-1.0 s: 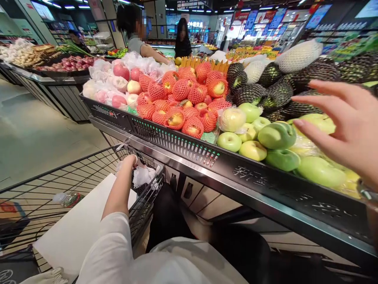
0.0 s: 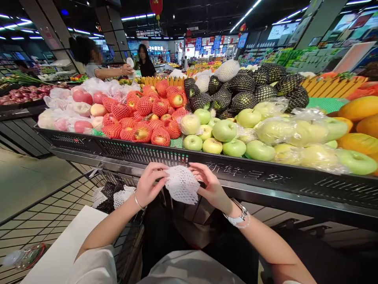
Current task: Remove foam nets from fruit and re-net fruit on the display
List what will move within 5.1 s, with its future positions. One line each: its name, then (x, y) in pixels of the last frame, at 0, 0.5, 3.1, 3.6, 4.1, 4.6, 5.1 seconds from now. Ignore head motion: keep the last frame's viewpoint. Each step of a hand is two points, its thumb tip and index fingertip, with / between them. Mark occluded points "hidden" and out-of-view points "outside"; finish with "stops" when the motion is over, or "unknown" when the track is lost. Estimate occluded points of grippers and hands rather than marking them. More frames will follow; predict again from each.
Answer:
white foam net sleeve: (182, 184) (188, 174) (166, 174) (171, 179) (177, 185) (180, 186) (176, 188)
plastic-wrapped yellow-green fruit: (309, 132) (309, 132) (333, 135) (260, 160) (190, 185) (189, 182) (183, 185)
left hand: (165, 176)/(170, 177) (179, 182)/(182, 171) (170, 176)/(174, 162) unknown
right hand: (189, 186)/(189, 165) (201, 173)/(206, 171) (298, 138)/(353, 123) unknown

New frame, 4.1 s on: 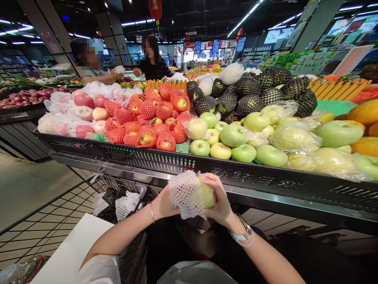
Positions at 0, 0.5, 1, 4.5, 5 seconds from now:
white foam net sleeve: (187, 194) (190, 195) (185, 196) (188, 225) (183, 212)
plastic-wrapped yellow-green fruit: (201, 194) (199, 191) (191, 194) (189, 215) (184, 207)
right hand: (196, 205)/(200, 181) (201, 203)/(202, 179) (193, 200)/(192, 178) (209, 228)/(204, 205) (202, 219)/(190, 182)

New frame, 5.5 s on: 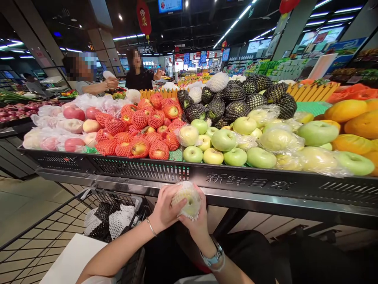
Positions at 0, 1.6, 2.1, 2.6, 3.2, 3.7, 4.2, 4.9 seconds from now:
white foam net sleeve: (187, 200) hidden (181, 217) (183, 207) (186, 205) (186, 204) (191, 204) (188, 209)
plastic-wrapped yellow-green fruit: (187, 200) hidden (181, 214) (184, 207) (187, 205) (187, 204) (191, 204) (188, 209)

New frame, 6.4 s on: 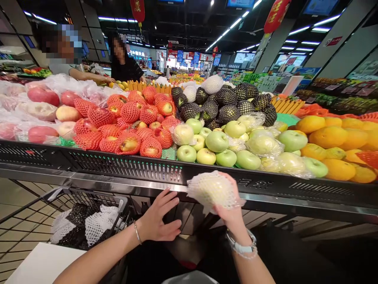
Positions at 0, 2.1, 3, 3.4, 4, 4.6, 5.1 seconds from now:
white foam net sleeve: (211, 190) (208, 85) (210, 94) stops
plastic-wrapped yellow-green fruit: (214, 190) (208, 85) (210, 94) stops
white foam net sleeve: (100, 223) (100, 223) (100, 223) (100, 223) (105, 228) (184, 231) (217, 206)
left hand: (175, 225)/(184, 223) (165, 189)/(171, 188) (137, 205)/(131, 213) unknown
right hand: (211, 204)/(220, 175) (205, 82)/(214, 75) (216, 103)/(221, 109) (210, 214)/(205, 217) (192, 219)/(191, 223) (186, 218)/(181, 221) (202, 205)/(196, 203)

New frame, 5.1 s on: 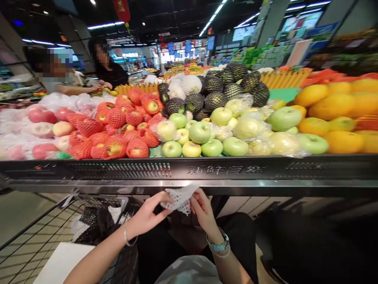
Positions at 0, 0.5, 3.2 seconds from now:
right hand: (189, 197)/(185, 196) (186, 203)/(188, 205) (244, 132)/(250, 115)

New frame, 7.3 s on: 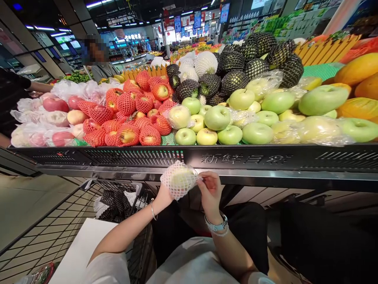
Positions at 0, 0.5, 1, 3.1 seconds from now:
left hand: (183, 183)/(177, 168) (179, 187)/(174, 170) (173, 173)/(188, 173) unknown
right hand: (197, 180)/(200, 177) (192, 183)/(195, 180) (202, 180)/(191, 173) unknown

